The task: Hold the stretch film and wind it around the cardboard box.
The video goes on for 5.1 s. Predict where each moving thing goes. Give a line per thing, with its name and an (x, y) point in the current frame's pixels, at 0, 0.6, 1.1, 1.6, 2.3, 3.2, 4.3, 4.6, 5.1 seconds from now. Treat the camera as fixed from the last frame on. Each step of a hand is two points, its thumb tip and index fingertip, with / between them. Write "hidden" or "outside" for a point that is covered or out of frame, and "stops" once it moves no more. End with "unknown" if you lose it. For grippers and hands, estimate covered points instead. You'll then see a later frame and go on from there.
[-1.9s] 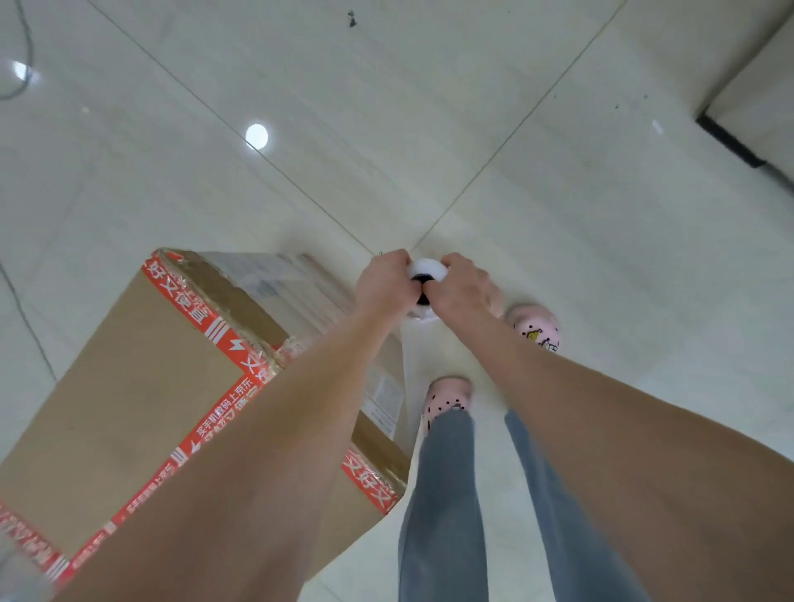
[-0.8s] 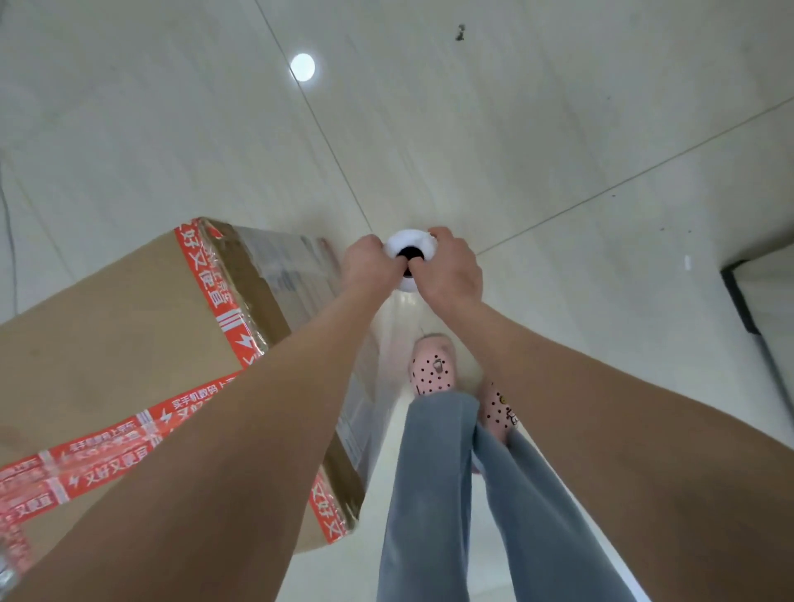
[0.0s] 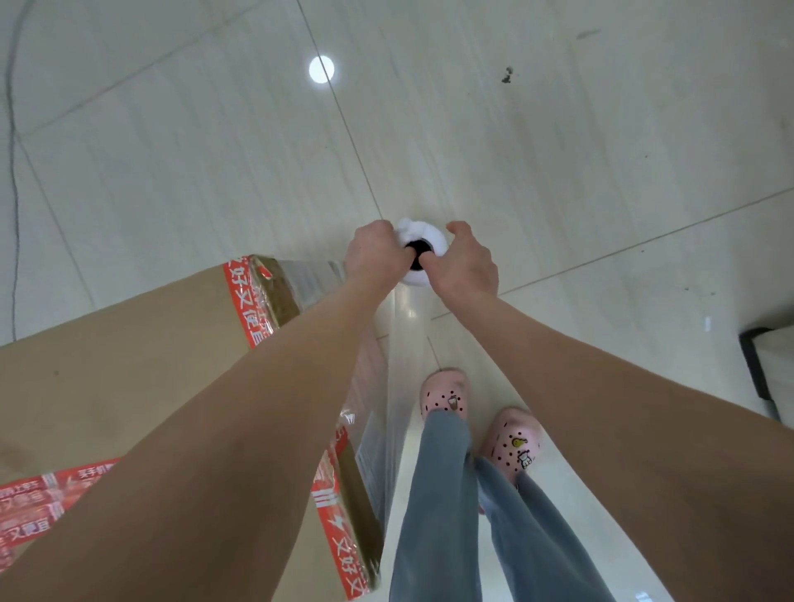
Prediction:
roll of clear stretch film: (418, 253) (392, 234) (340, 196) (333, 195) (251, 159) (182, 155) (127, 179) (117, 168) (100, 177)
left hand: (404, 247)/(393, 249) (375, 225)/(381, 216) (325, 199)/(315, 204) (314, 182)/(316, 172) (243, 165)/(251, 193) (176, 159)/(181, 178) (129, 188)/(127, 205) (112, 179)/(110, 191) (83, 190)/(92, 192)
right hand: (428, 253)/(449, 228) (400, 231)/(401, 229) (345, 180)/(353, 159) (335, 187)/(338, 183) (251, 151)/(270, 135) (178, 147)/(196, 135) (116, 164)/(118, 144) (111, 150)/(117, 157) (85, 163)/(88, 169)

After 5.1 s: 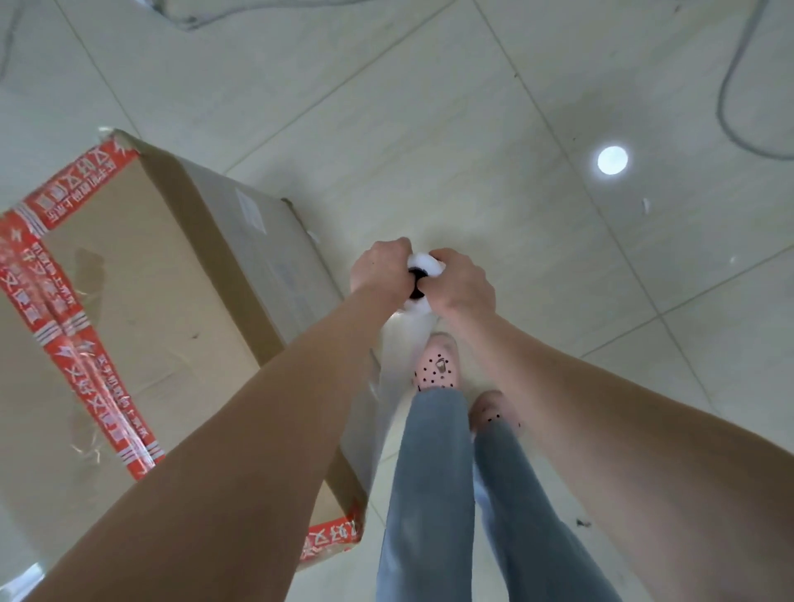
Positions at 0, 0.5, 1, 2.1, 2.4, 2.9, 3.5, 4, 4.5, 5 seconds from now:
roll of clear stretch film: (418, 283) (364, 234) (356, 209) (307, 132) (306, 128) (257, 106) (228, 83) (212, 78) (156, 70) (138, 56)
left hand: (401, 267)/(402, 260) (354, 239)/(343, 248) (336, 202)/(336, 205) (296, 141)/(291, 165) (280, 119)/(276, 111) (241, 114)/(229, 123) (211, 87)/(203, 84) (187, 73)/(190, 63) (145, 78)/(135, 83) (118, 63)/(115, 59)
right hand: (428, 280)/(425, 264) (371, 228)/(381, 217) (362, 195)/(360, 196) (315, 110)/(305, 97) (312, 109)/(302, 99) (265, 93)/(274, 76) (230, 52)/(220, 53) (213, 62)/(212, 53) (156, 44)/(146, 40) (126, 30)/(125, 47)

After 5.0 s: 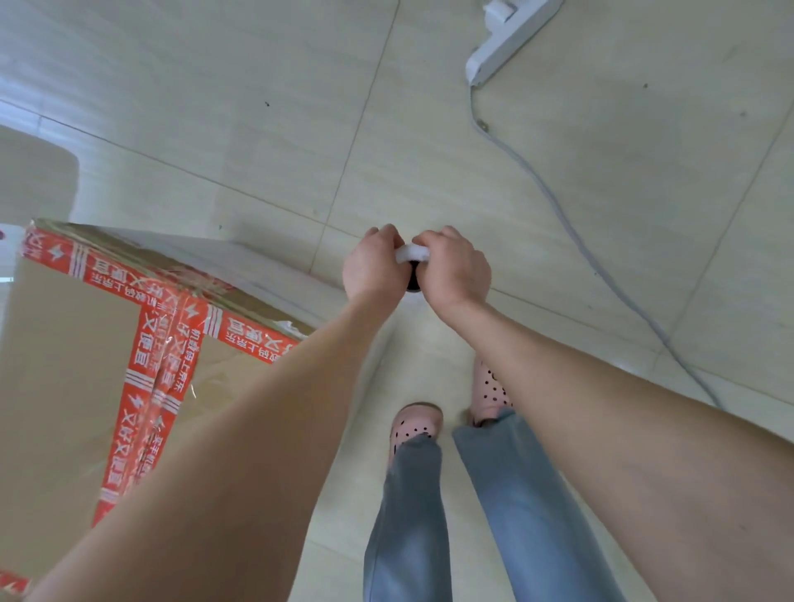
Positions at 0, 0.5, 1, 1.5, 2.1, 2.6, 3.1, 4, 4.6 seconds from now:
roll of clear stretch film: (413, 272) (404, 247) (363, 218) (355, 200) (292, 174) (271, 165) (223, 152) (181, 130) (160, 125)
left hand: (395, 256)/(397, 251) (387, 240)/(381, 218) (345, 212)/(340, 208) (331, 187)/(333, 176) (279, 180)/(265, 177) (249, 158)/(248, 154) (215, 165)/(204, 173) (175, 140)/(177, 158) (143, 130)/(142, 137)
right hand: (427, 257)/(413, 248) (420, 235)/(415, 222) (373, 196)/(359, 182) (360, 192)/(357, 178) (303, 160)/(297, 146) (268, 144)/(265, 152) (229, 136)/(219, 127) (177, 104)/(172, 101) (145, 97)/(139, 104)

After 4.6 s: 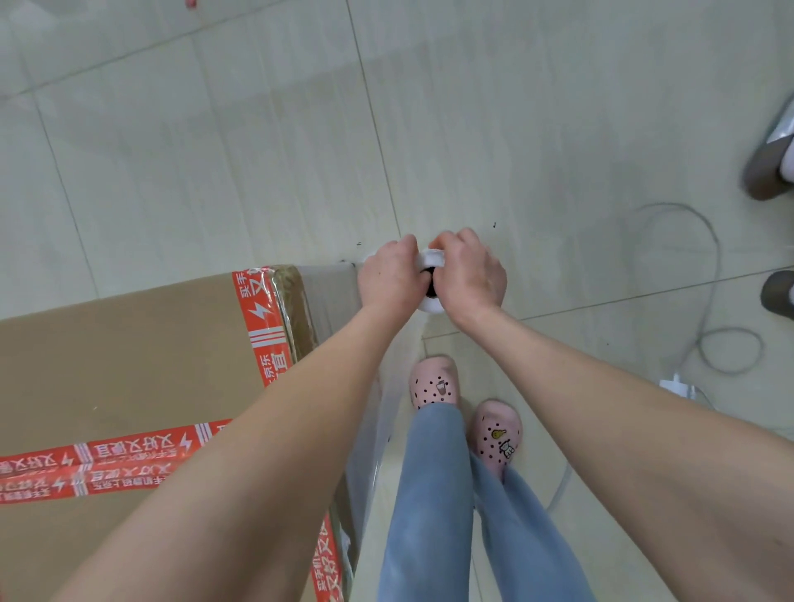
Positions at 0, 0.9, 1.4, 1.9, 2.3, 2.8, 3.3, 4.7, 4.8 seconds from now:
roll of clear stretch film: (431, 281) (396, 220) (388, 209) (352, 184) (356, 177) (298, 146) (289, 134) (186, 123) (179, 121)
left hand: (415, 265)/(408, 259) (383, 218)/(372, 214) (367, 197)/(366, 185) (338, 186)/(321, 182) (334, 168)/(331, 155) (286, 152)/(271, 158) (265, 131)/(263, 126) (158, 125)/(160, 122) (151, 125)/(155, 125)
right hand: (448, 261)/(437, 246) (412, 205)/(397, 181) (400, 197)/(399, 181) (365, 173)/(366, 156) (365, 169)/(364, 153) (307, 136)/(307, 114) (296, 110)/(282, 102) (176, 95)/(173, 99) (165, 93)/(163, 100)

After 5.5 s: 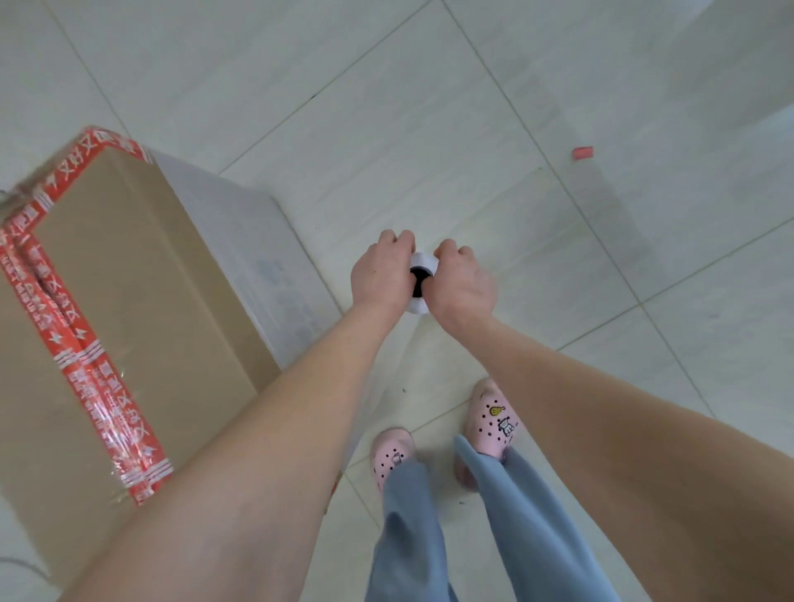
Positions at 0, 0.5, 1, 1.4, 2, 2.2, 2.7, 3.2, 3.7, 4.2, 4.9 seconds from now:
roll of clear stretch film: (421, 282) (392, 245) (363, 224) (324, 201) (329, 171) (304, 150) (302, 134) (255, 110) (242, 91) (196, 79) (161, 70)
left hand: (401, 264)/(404, 250) (374, 240)/(366, 235) (344, 213)/(343, 209) (310, 199)/(297, 206) (307, 162)/(306, 158) (289, 154)/(282, 164) (280, 122)/(282, 120) (243, 112)/(230, 116) (223, 88)/(223, 87) (182, 85)/(176, 81) (147, 75)/(137, 84)
right hand: (440, 276)/(441, 259) (416, 235)/(411, 212) (379, 213)/(375, 197) (333, 195)/(342, 173) (335, 149)/(326, 138) (311, 135)/(306, 115) (304, 111)/(295, 108) (257, 93)/(261, 80) (243, 72)/(239, 64) (201, 64)/(208, 51) (170, 49)/(165, 42)

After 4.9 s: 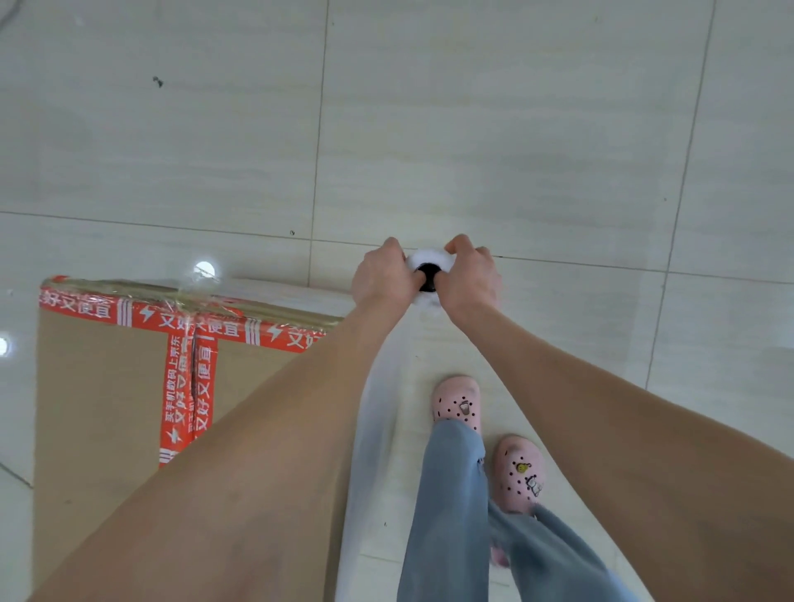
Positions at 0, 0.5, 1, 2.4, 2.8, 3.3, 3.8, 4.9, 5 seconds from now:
roll of clear stretch film: (429, 276) (427, 253) (410, 212) (370, 155) (320, 135) (290, 133) (261, 124) (195, 114) (181, 116)
left hand: (414, 271)/(398, 264) (410, 241)/(403, 236) (394, 206)/(384, 197) (346, 148)/(344, 146) (302, 139)/(290, 141) (275, 136)/(268, 136) (245, 123)/(243, 119) (175, 120)/(174, 122) (166, 128)/(165, 133)
right hand: (452, 273)/(450, 251) (443, 240)/(431, 220) (420, 209)/(430, 189) (374, 139)/(368, 128) (329, 125)/(326, 105) (298, 118)/(288, 97) (263, 116)/(262, 102) (187, 98)/(185, 94) (172, 95)/(164, 91)

